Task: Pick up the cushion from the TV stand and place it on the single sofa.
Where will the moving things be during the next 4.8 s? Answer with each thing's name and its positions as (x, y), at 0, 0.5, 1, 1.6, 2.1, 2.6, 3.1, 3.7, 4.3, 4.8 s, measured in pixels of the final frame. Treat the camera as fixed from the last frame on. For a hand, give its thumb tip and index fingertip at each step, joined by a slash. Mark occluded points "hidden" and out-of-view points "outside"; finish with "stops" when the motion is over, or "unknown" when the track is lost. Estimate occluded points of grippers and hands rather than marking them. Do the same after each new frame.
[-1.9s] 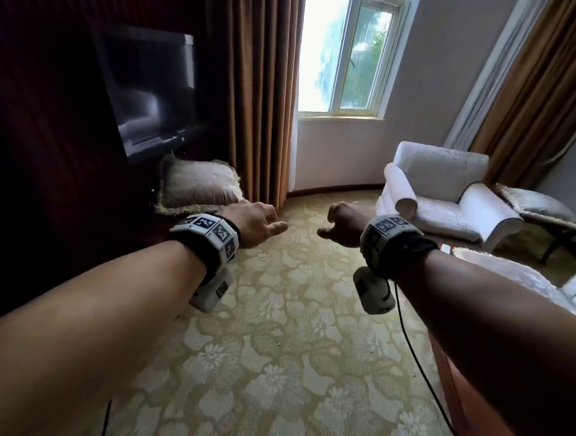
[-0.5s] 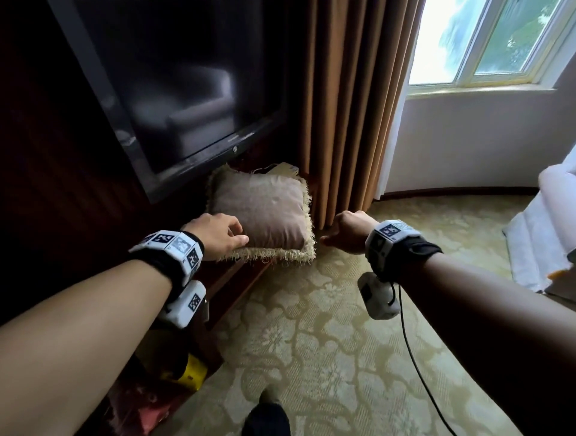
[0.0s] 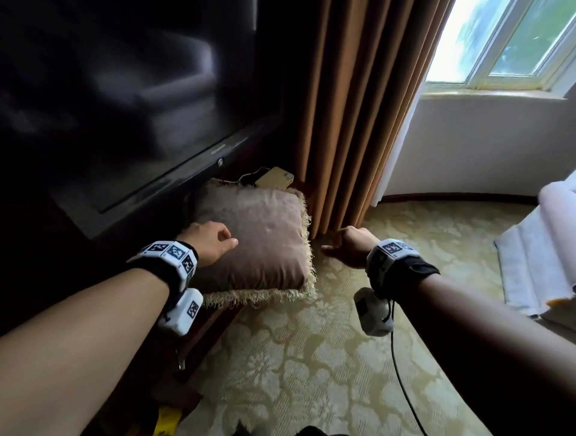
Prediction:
taupe fringed velvet cushion: (252, 241) (252, 241) (252, 241) (250, 236) (252, 227) (287, 206) (349, 190) (506, 203) outside outside
left hand: (237, 241)/(228, 241) (231, 210)/(224, 219) (220, 210)/(214, 225) (207, 224)/(182, 233) (211, 208)/(198, 234) (247, 190)/(235, 210) (313, 160)/(296, 176) (485, 152)/(453, 170) outside outside
right hand: (321, 248)/(341, 255) (308, 205)/(325, 218) (297, 210)/(310, 225) (286, 214)/(301, 237) (287, 199)/(296, 225) (323, 179)/(335, 201) (401, 168)/(398, 205) outside outside outside

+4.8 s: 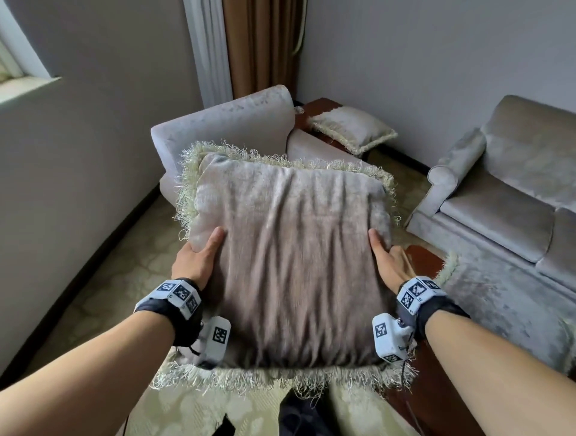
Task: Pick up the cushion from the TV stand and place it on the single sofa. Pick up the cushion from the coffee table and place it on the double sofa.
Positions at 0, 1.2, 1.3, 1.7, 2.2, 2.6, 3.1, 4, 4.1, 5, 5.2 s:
taupe fringed velvet cushion: (290, 265) (293, 158) (289, 156) (285, 145) (279, 146) (267, 157) (288, 147) stops
left hand: (218, 225)/(211, 239) (253, 128)/(247, 144) (252, 125)/(246, 141) (254, 124)/(246, 138) (264, 143)/(259, 151) (257, 160)/(254, 163) (256, 156)/(243, 162) (315, 111)/(311, 113) (325, 104)/(321, 106) (403, 80)/(394, 87) (396, 80)/(387, 87)
right hand: (369, 227)/(377, 261) (335, 111)/(344, 134) (331, 108)/(340, 131) (313, 99)/(320, 125) (303, 118)/(306, 132) (295, 139)/(301, 146) (285, 143)/(292, 148) (340, 99)/(345, 105) (352, 94)/(355, 101) (432, 77)/(435, 87) (427, 76)/(431, 85)

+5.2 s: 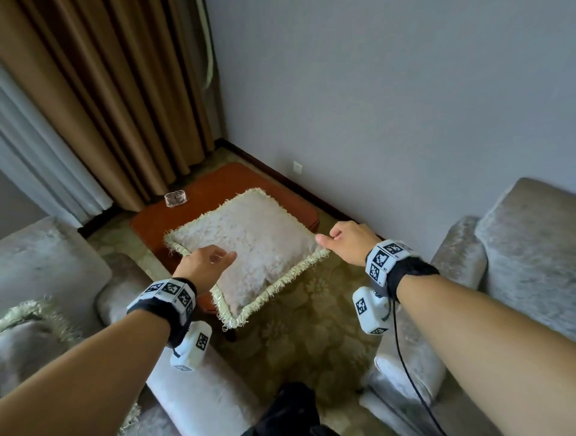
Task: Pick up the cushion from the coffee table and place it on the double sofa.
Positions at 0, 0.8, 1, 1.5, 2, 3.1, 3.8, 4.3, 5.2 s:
mottled fringed velvet cushion: (248, 249) (248, 249) (248, 249) (243, 244) (242, 244) (449, 196) outside outside outside
left hand: (235, 250)/(227, 255) (211, 215)/(205, 228) (217, 225)/(204, 236) (225, 242)/(203, 261) (227, 243)/(212, 258) (423, 186)/(400, 178) outside/(543, 216) outside/(572, 248) (551, 296)/(529, 292)
right hand: (317, 235)/(337, 241) (262, 187)/(275, 193) (263, 192)/(277, 199) (262, 208)/(285, 215) (264, 211)/(278, 218) (539, 191)/(544, 222) outside outside outside

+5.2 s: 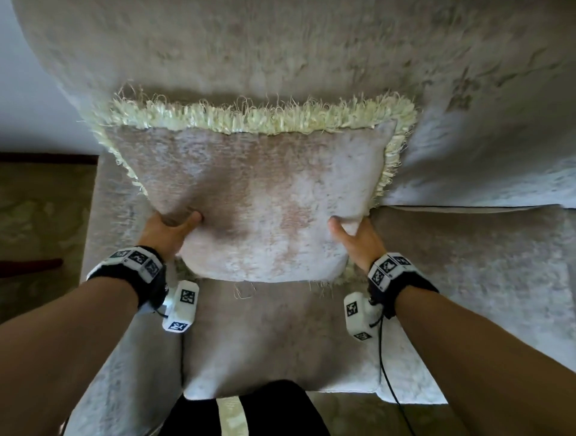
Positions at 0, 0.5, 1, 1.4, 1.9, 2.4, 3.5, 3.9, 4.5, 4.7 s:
mottled fringed velvet cushion: (261, 193) (324, 219) stops
left hand: (201, 214)/(188, 213) (217, 212)/(192, 196) (395, 429)/(363, 346) outside unknown
right hand: (329, 221)/(349, 210) (336, 214)/(362, 204) outside/(516, 425) outside unknown

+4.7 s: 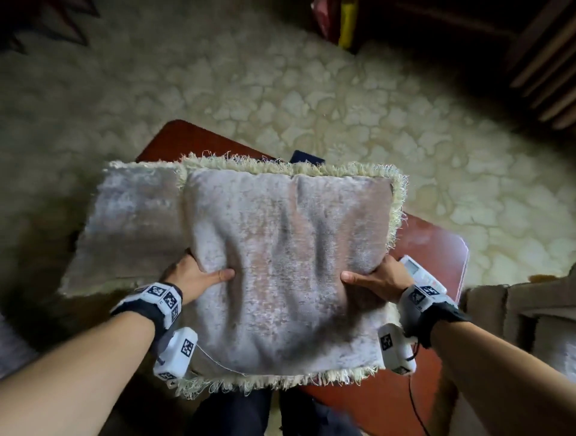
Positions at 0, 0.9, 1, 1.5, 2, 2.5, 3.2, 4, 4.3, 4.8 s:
fringed velvet cushion with loose thread: (288, 271) outside outside outside hidden outside hidden hidden hidden hidden
left hand: (235, 268)/(206, 260) outside outside outside outside outside outside outside outside outside
right hand: (337, 274)/(354, 258) outside outside outside outside outside outside outside outside outside/(19, 147)

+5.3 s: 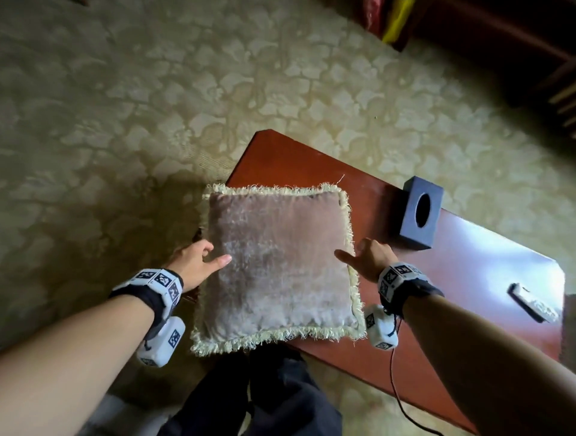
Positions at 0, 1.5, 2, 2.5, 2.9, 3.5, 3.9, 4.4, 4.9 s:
pinkish fringed velvet cushion: (279, 265) (202, 261) outside outside hidden outside outside outside outside
left hand: (229, 256)/(213, 251) (147, 297)/(115, 303) outside unknown
right hand: (334, 250)/(358, 257) (250, 248)/(250, 242) outside unknown

